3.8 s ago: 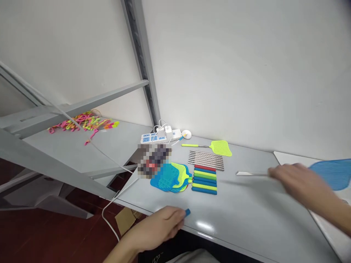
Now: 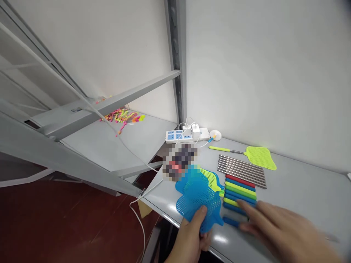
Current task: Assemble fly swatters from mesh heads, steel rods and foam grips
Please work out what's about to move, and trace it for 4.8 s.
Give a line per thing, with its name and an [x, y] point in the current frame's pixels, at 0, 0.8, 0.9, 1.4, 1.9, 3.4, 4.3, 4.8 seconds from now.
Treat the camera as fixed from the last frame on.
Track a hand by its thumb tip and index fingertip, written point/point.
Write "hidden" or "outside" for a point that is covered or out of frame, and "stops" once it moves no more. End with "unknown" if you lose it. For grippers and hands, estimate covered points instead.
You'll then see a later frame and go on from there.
blue mesh swatter head: [170, 200] [191, 186] [190, 186] [196, 183] stops
blue foam grip: [233, 223] [233, 223] [233, 223] [233, 223] [233, 223] [244, 220] [246, 216] [246, 216]
steel rod: [273, 202] [246, 188] [249, 187] [283, 203] [310, 230] [233, 155] [239, 156] [239, 156]
lime green mesh swatter head: [261, 157] [261, 157] [261, 157] [261, 157] [261, 157] [261, 157] [268, 147] [333, 176]
lime green foam grip: [219, 148] [219, 148] [219, 148] [219, 148] [219, 148] [219, 148] [222, 145] [251, 146]
steel rod: [237, 152] [237, 152] [237, 152] [237, 152] [237, 152] [237, 152] [236, 147] [273, 155]
right hand: [252, 225]/[240, 206] [220, 194]/[200, 185] [221, 194]/[202, 185] [233, 205]/[225, 193] [257, 216]/[253, 210] [243, 155]/[238, 157] [238, 146]/[238, 149] [274, 159]/[270, 157]

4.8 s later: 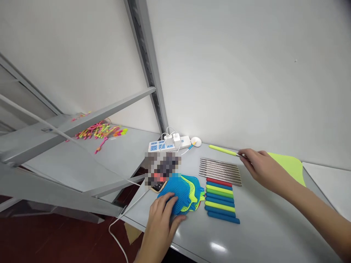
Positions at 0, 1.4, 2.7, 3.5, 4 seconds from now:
lime green mesh swatter head: [287, 167] [328, 215] outside outside outside
lime green foam grip: [223, 150] [254, 208] [232, 223] [227, 222] [226, 222]
steel rod: [241, 156] hidden [258, 227] [240, 231] [263, 227]
left hand: [181, 213]/[178, 198] [243, 214]/[243, 215] [231, 227]/[230, 220] [223, 226]/[222, 226] [222, 226]/[220, 227]
right hand: [242, 159]/[240, 158] [263, 212]/[263, 226] [267, 245]/[259, 227] [240, 248]/[239, 222] [267, 251]/[261, 226]

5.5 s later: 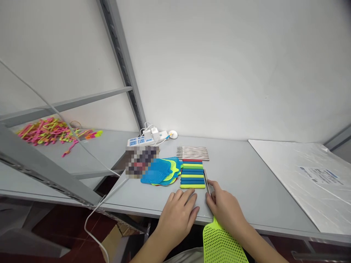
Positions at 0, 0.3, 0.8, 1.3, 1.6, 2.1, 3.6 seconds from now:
lime green mesh swatter head: [223, 246] [223, 237] [221, 224] [216, 217] [216, 215] [221, 210] [263, 176]
steel rod: [207, 184] [208, 185] [209, 180] [207, 177] [206, 175] [210, 171] [218, 174]
left hand: [197, 208]/[199, 197] [196, 206]/[199, 195] [194, 206]/[198, 195] [194, 205]/[197, 193] [193, 204]/[196, 193] [190, 198]/[195, 189] [209, 182]/[207, 168]
right hand: [209, 193]/[206, 184] [210, 195]/[207, 186] [210, 190]/[209, 181] [208, 185]/[206, 178] [207, 183]/[206, 175] [211, 178]/[209, 171] [225, 180]/[220, 177]

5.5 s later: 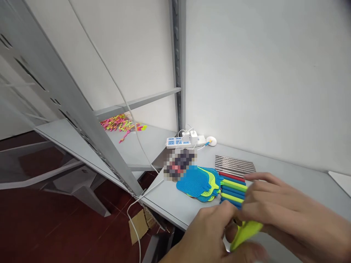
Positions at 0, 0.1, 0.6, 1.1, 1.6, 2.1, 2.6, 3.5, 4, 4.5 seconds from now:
lime green mesh swatter head: [246, 234] [214, 199] [190, 189] [195, 182] [192, 182] [192, 178] stops
steel rod: hidden hidden [193, 216] [162, 211] [171, 209] [204, 181] [237, 147] [233, 153] [237, 155] [237, 155]
left hand: [268, 258]/[245, 235] [228, 204]/[226, 207] [188, 188]/[203, 204] [163, 188]/[162, 192] [166, 183]/[169, 192] [187, 162]/[199, 170] [210, 176]/[216, 174] [212, 198]/[223, 194] [233, 225]/[247, 227] [237, 225]/[244, 226]
right hand: [257, 225]/[245, 212] [226, 203]/[212, 178] [200, 209]/[194, 174] [198, 168]/[195, 166] [192, 173]/[194, 170] [223, 201]/[221, 209] [249, 150]/[243, 153] [245, 152]/[240, 154] [278, 243]/[280, 216] [288, 247]/[283, 222]

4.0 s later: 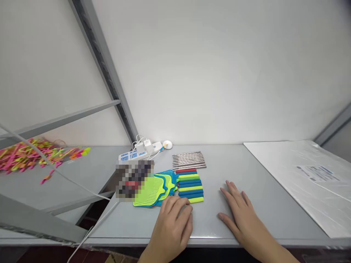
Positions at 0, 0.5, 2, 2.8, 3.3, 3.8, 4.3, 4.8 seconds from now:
lime green foam grip: [194, 200] [194, 200] [194, 200] [194, 204] [195, 213] [193, 213] [189, 217] [189, 217]
steel rod: [186, 153] [186, 153] [184, 155] [188, 152] [211, 166] [255, 192] [234, 215] [235, 211]
left hand: [186, 218]/[195, 213] [188, 216]/[194, 213] [189, 214]/[188, 209] [190, 210]/[188, 207] [190, 212]/[189, 212] [185, 215]/[189, 217] [186, 216]/[188, 222] [187, 215]/[189, 221]
right hand: [222, 212]/[221, 190] [226, 212]/[224, 194] [173, 155]/[171, 152] [179, 151]/[179, 152] unknown

